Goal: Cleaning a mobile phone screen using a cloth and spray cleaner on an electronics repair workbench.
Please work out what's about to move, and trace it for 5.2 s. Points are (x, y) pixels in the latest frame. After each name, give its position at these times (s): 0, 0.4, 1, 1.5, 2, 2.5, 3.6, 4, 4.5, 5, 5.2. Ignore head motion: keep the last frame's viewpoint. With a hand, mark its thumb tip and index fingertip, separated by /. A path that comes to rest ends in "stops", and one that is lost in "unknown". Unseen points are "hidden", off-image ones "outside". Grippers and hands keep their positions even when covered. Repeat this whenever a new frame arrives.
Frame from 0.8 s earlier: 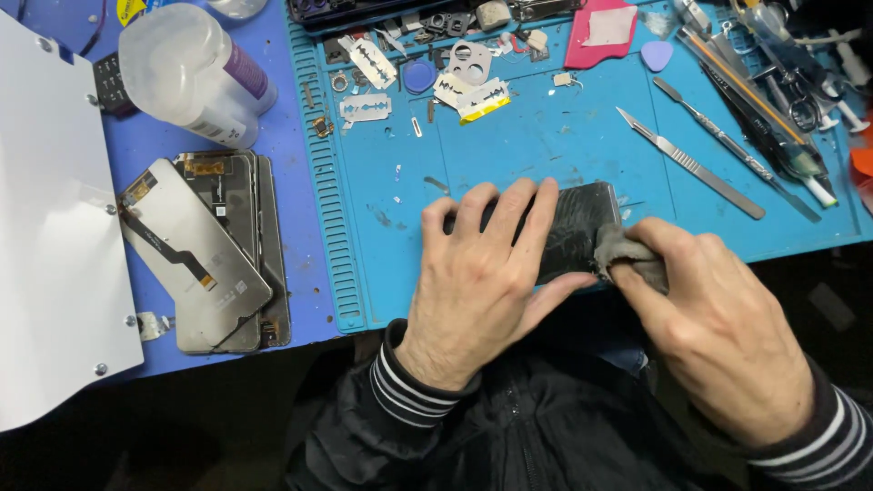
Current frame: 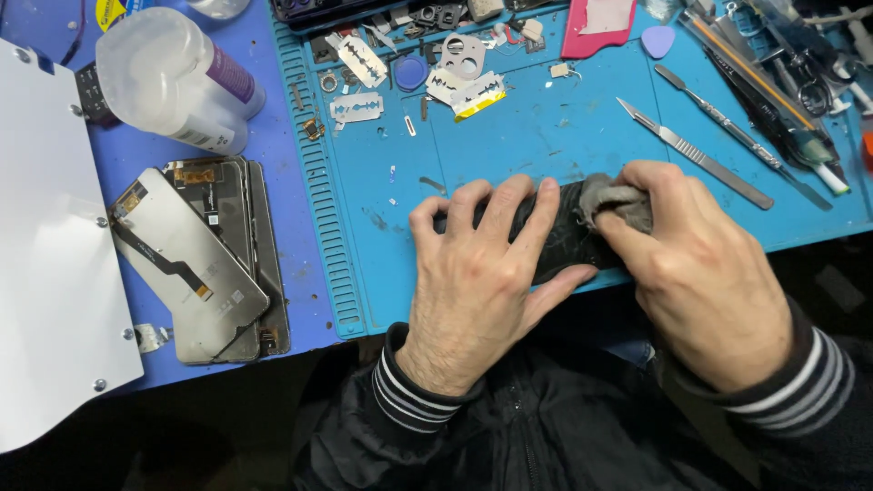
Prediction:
gray cleaning cloth: (612, 202) (624, 232) (621, 200) (619, 217) (624, 217) (628, 220) (595, 236) (612, 203) (609, 220) (586, 237) (591, 215)
left hand: (584, 275)/(549, 187) (585, 275)/(550, 187) (589, 280)/(555, 190) (584, 285)/(552, 192) (603, 300)/(568, 205) (605, 302)/(568, 208) (600, 297)/(569, 203) (600, 303)/(567, 204) (591, 304)/(548, 209) (573, 295)/(536, 208) (575, 297)/(527, 193)

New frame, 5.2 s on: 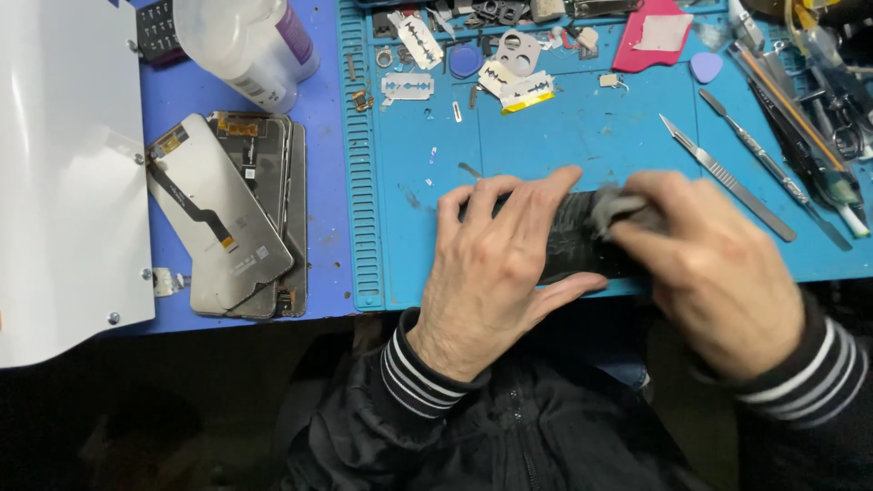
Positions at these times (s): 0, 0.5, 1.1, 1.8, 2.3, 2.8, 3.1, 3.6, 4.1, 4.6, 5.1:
gray cleaning cloth: (621, 211) (599, 233) (624, 205) (614, 211) (594, 223) (616, 226) (630, 209) (599, 215) (611, 217) (638, 227) (626, 220)
left hand: (598, 285)/(569, 173) (596, 288)/(565, 153) (599, 287)/(568, 154) (602, 289)/(571, 154) (603, 293)/(575, 156) (606, 291)/(571, 151) (604, 292)/(572, 149) (603, 289)/(570, 146) (605, 287)/(572, 143) (609, 288)/(575, 148) (624, 307)/(594, 157)
right hand: (668, 267)/(624, 230) (654, 273)/(615, 235) (651, 262)/(609, 226) (653, 266)/(610, 230) (652, 266)/(610, 231) (662, 266)/(616, 230) (654, 263)/(609, 229) (651, 260)/(613, 223) (658, 259)/(619, 221) (669, 266)/(627, 229) (659, 274)/(615, 233)

